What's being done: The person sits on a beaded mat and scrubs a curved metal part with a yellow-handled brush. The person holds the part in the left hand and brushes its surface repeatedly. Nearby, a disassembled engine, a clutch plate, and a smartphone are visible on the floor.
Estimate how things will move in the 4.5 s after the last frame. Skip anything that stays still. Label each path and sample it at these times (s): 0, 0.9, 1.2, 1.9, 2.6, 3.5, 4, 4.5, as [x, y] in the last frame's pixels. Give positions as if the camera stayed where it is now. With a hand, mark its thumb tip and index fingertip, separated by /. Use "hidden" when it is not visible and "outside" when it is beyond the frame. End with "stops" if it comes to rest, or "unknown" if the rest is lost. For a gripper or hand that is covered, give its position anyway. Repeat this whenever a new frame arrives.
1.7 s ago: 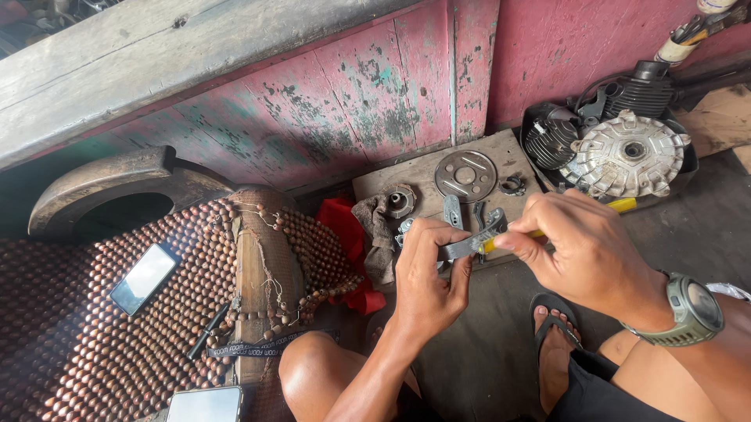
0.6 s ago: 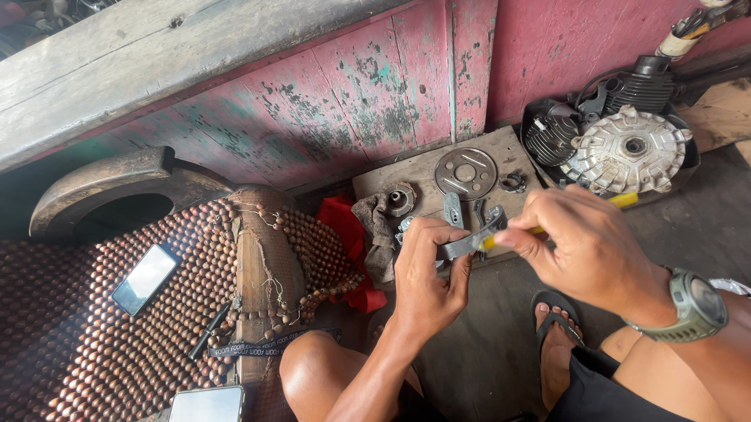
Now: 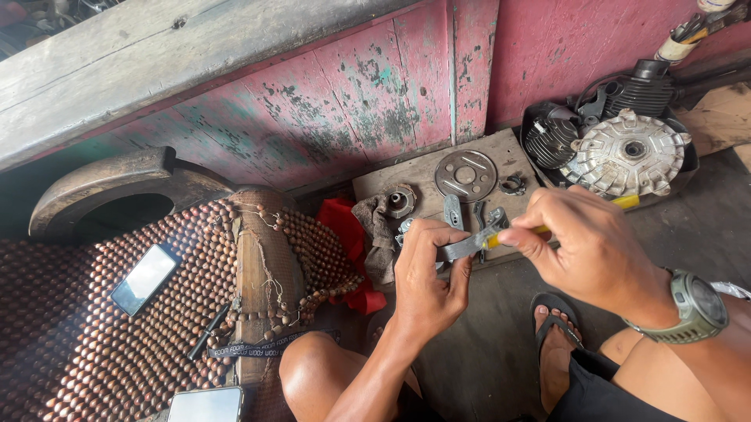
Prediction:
yellow-handled brush: [544, 227] [557, 211] [553, 219] [554, 216] [558, 214] [552, 223] [567, 204] [558, 220]
right hand: [504, 235]/[531, 224] [516, 218]/[542, 214] [507, 230]/[537, 221] [508, 229]/[538, 219] [514, 223]/[541, 216] [513, 233]/[534, 224] [522, 212]/[551, 207] [516, 232]/[540, 221]

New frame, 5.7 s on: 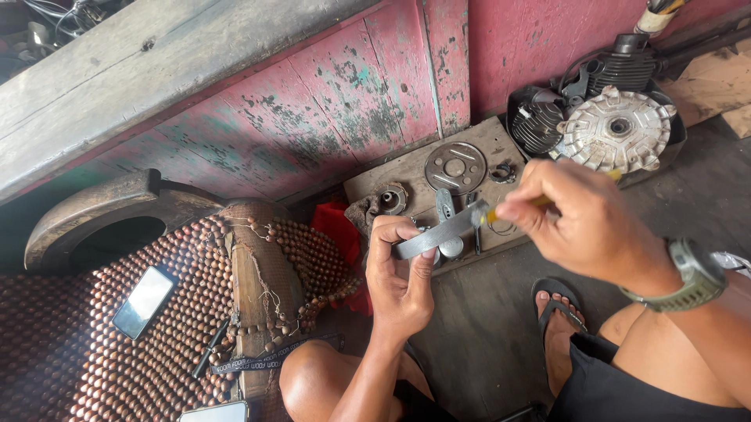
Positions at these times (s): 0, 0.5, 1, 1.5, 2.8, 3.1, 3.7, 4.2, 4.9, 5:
curved grey metal part: [439, 234] [453, 227] [442, 225] [445, 224] [445, 228] [445, 230] [445, 228] [444, 216] [450, 224] [451, 223]
yellow-handled brush: [543, 199] [562, 176] [547, 187] [553, 184] [550, 187] [546, 193] [535, 206] [565, 173] [549, 187] [553, 181]
left hand: [426, 245]/[417, 239] [434, 243]/[436, 216] [425, 239]/[426, 230] [419, 234]/[423, 227] [424, 236]/[427, 227] [423, 237]/[428, 229] [420, 237]/[426, 228] [419, 236]/[419, 227] [435, 237]/[439, 224] [435, 237]/[440, 221]
right hand: [500, 213]/[522, 206] [516, 179]/[540, 174] [503, 203]/[518, 196] [504, 199]/[529, 191] [503, 201]/[530, 192] [497, 212]/[527, 196] [492, 219]/[520, 208] [519, 182]/[536, 176] [503, 196]/[526, 194] [507, 190]/[532, 189]

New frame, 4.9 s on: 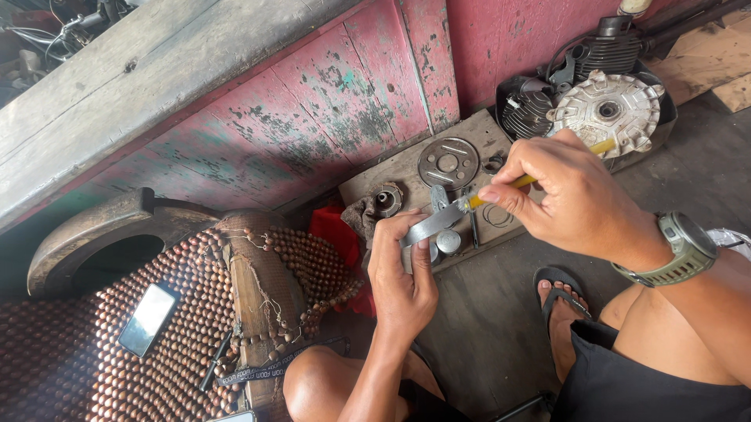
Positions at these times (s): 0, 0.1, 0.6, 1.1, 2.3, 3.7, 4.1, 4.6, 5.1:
yellow-handled brush: [529, 179] [533, 173] [521, 189] [531, 172] [519, 189] [521, 189] [524, 182] [525, 181] [517, 193]
right hand: [485, 192]/[508, 188] [488, 185]/[514, 182] [478, 204]/[506, 198] [489, 184]/[515, 179] [478, 207]/[500, 198] [480, 207]/[504, 198] [479, 210]/[505, 190] [480, 202]/[509, 189] [474, 223]/[502, 205]

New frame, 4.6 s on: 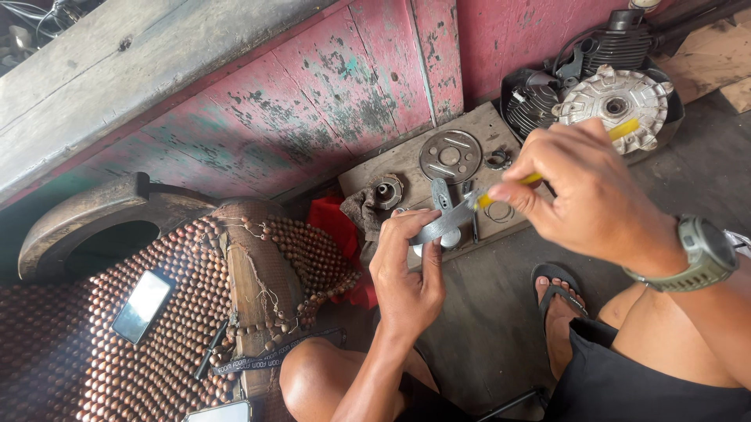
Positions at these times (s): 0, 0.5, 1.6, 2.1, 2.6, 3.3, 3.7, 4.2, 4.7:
yellow-handled brush: [536, 176] [528, 188] [541, 167] [528, 185] [538, 173] [537, 175] [530, 183] [531, 184] [527, 189]
right hand: [489, 197]/[519, 184] [483, 218]/[512, 200] [496, 182]/[521, 178] [487, 200]/[513, 196] [491, 190]/[520, 182] [491, 191]/[522, 182] [483, 205]/[514, 191] [483, 206]/[516, 194] [481, 211]/[517, 197]

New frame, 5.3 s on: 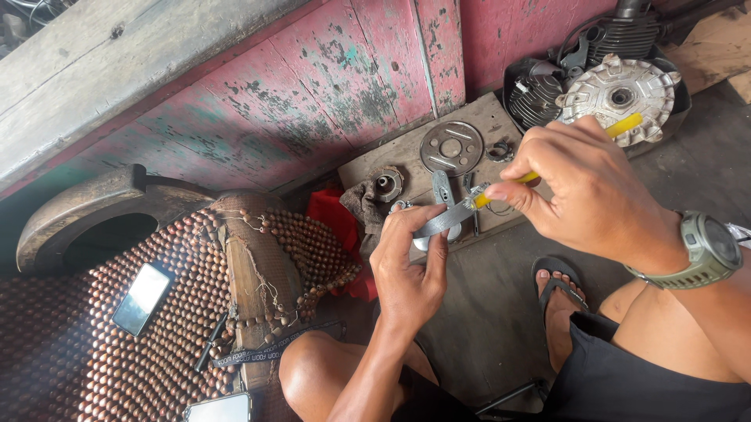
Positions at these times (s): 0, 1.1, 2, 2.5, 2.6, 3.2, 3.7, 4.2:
yellow-handled brush: [535, 175] [526, 186] [533, 175] [522, 191] [532, 176] [524, 183] [524, 186] [532, 174]
right hand: [489, 190]/[523, 181] [478, 212]/[513, 194] [486, 193]/[523, 183] [475, 214]/[512, 198] [483, 197]/[518, 183] [478, 210]/[513, 192] [477, 212]/[512, 194] [482, 197]/[518, 182]

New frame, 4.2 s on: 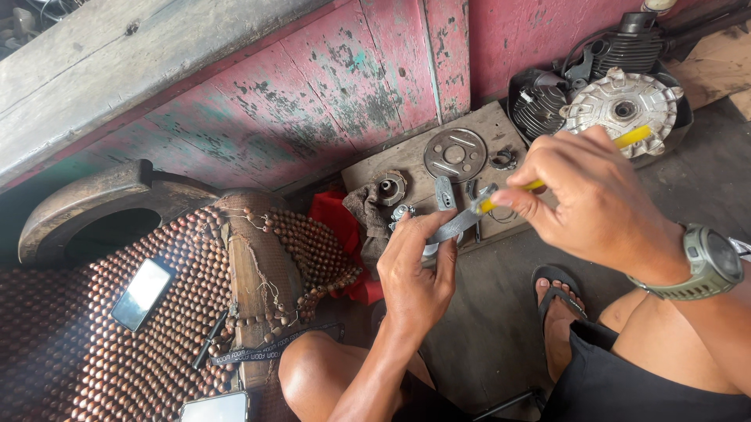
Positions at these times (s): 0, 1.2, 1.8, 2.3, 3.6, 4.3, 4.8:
curved grey metal part: [460, 223] [465, 225] [469, 211] [469, 213] [469, 214] [470, 208] [462, 212]
yellow-handled brush: [541, 182] [528, 196] [526, 199] [531, 189] [529, 188] [525, 195] [523, 192]
left hand: [447, 236]/[451, 217] [473, 240]/[450, 231] [472, 237]/[453, 226] [471, 239]/[453, 227] [473, 240]/[457, 228] [454, 241]/[458, 229] [452, 231]/[448, 211]
right hand: [491, 202]/[527, 189] [480, 219]/[513, 205] [479, 222]/[513, 209] [483, 212]/[516, 194] [481, 205]/[520, 194] [475, 209]/[516, 199] [477, 208]/[517, 199]

